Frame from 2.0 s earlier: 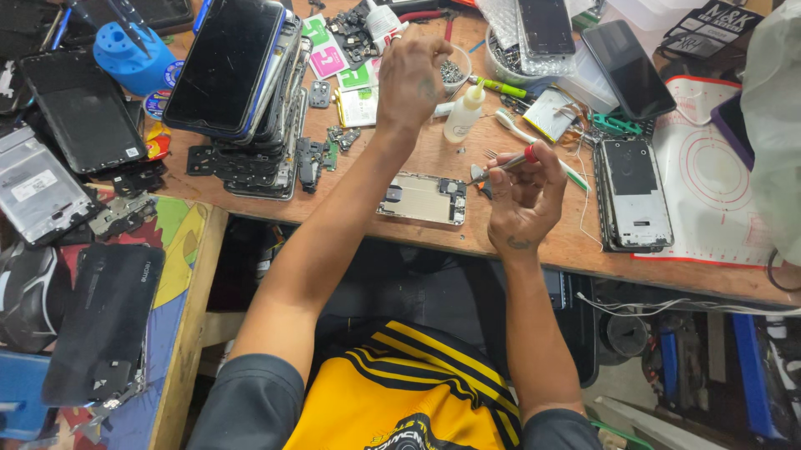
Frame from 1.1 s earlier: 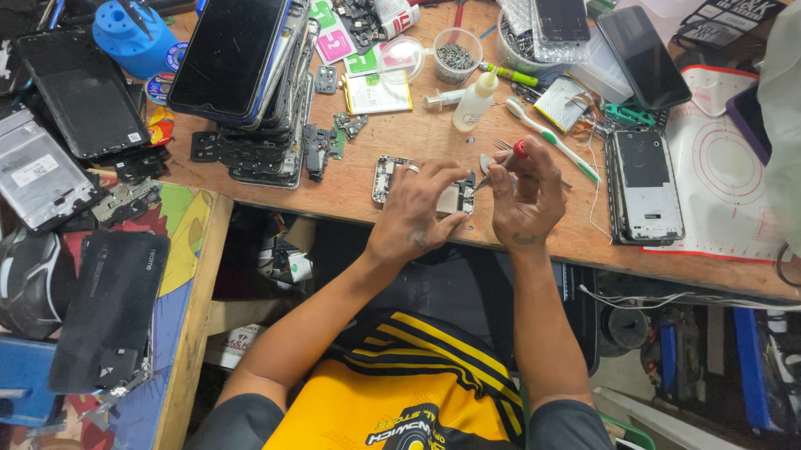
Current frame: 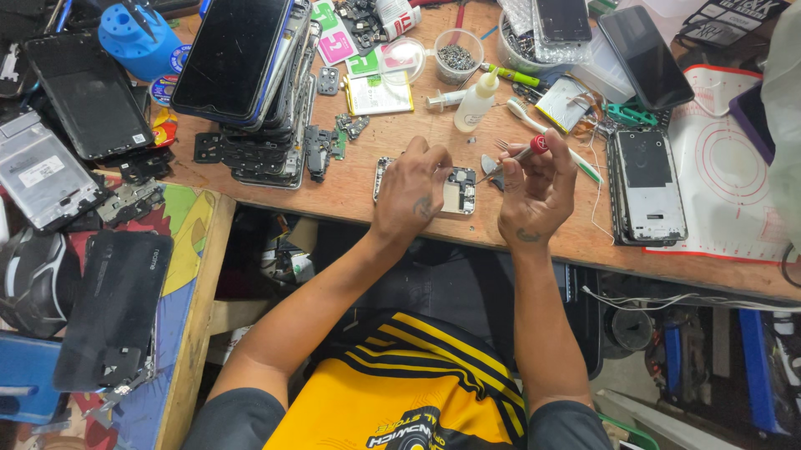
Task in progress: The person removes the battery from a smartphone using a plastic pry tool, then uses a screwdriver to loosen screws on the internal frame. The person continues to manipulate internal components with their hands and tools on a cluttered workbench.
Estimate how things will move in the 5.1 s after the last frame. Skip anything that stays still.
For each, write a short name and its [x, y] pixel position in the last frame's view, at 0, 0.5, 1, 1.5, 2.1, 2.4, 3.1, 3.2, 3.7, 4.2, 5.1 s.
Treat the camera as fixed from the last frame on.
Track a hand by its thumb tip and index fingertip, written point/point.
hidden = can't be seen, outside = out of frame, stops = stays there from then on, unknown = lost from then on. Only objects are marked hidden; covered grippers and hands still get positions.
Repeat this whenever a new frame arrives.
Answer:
red-capped precision screwdriver: [521, 156] [526, 155] [473, 187] [465, 178] [468, 188] [466, 189] [479, 182] [524, 183] [509, 160] [503, 140] [538, 127]
left hand: [450, 168]/[445, 169] [451, 164]/[450, 159] [450, 162]/[443, 160] [450, 163]/[444, 163] [452, 166]/[441, 172] [450, 175]/[443, 174] [451, 180]/[448, 174] [448, 178]/[449, 172] [453, 185]/[450, 170] stops
right hand: [507, 163]/[552, 133] [516, 160]/[552, 131] [462, 190]/[471, 173] [456, 186]/[468, 167] [465, 182]/[469, 175] [465, 182]/[460, 170] [480, 175]/[477, 161] [506, 163]/[498, 161] [501, 155]/[502, 157] [494, 120]/[493, 146] [548, 97]/[525, 116]

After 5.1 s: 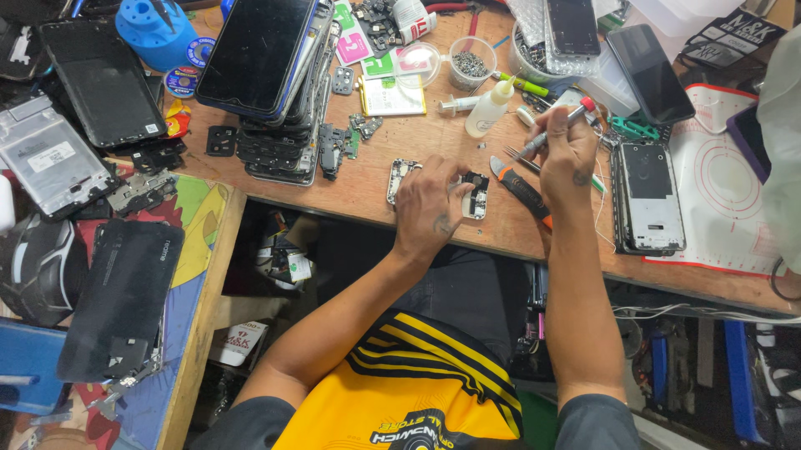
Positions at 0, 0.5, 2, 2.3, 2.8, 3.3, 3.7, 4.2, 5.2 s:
red-capped precision screwdriver: [551, 132] [481, 174] [483, 178] [486, 168] [489, 167] [490, 170] [491, 168] [500, 157] [369, 140]
small black phone component: [474, 180] [471, 178] [471, 178] [473, 177] [474, 179] [472, 180] [473, 180] [490, 167] [364, 161]
left hand: [469, 185]/[466, 172] [468, 181]/[463, 170] [469, 183]/[466, 170] [467, 183]/[465, 173] [464, 180]/[464, 176] [467, 187]/[460, 186] [470, 191]/[463, 187] [463, 194]/[461, 187] [465, 210]/[453, 202]
right hand: [562, 104]/[538, 122] [488, 193]/[488, 173] [491, 190]/[487, 174] [490, 179]/[492, 171] [484, 187]/[493, 175] [482, 187]/[488, 179] [481, 179]/[496, 177] [495, 165]/[496, 169] [364, 152]/[364, 146]

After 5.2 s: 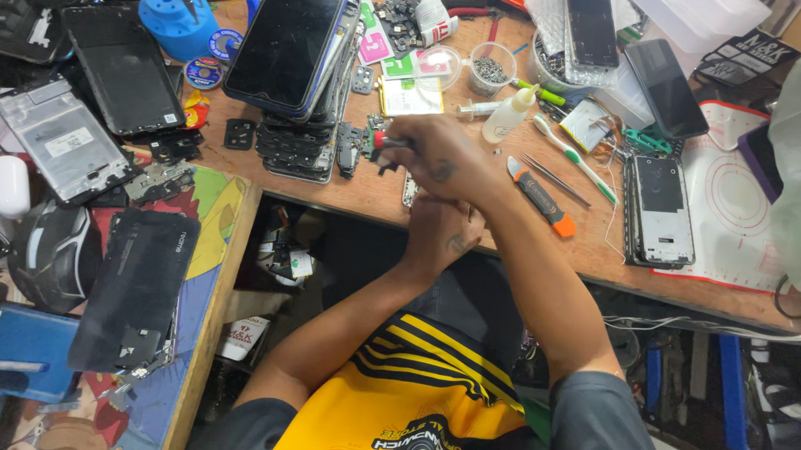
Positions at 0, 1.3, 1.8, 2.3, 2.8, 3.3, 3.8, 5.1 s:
red-capped precision screwdriver: [393, 143] [554, 182] [540, 180] [540, 180] [533, 174] [533, 169] [527, 171] [536, 172]
small black phone component: [386, 162] [356, 158] stops
left hand: [480, 217]/[468, 207] [482, 193]/[484, 179] [484, 189]/[478, 184] [485, 189]/[477, 184] [483, 190]/[476, 184] [482, 191]/[476, 186] [475, 193]/[490, 184] [488, 199]/[494, 187]
right hand: [387, 153]/[387, 147] [532, 185]/[582, 144] [521, 179]/[556, 144] [517, 180]/[553, 144] [506, 177]/[547, 138] [506, 178]/[539, 138] [509, 179]/[542, 153] [521, 178]/[562, 149]

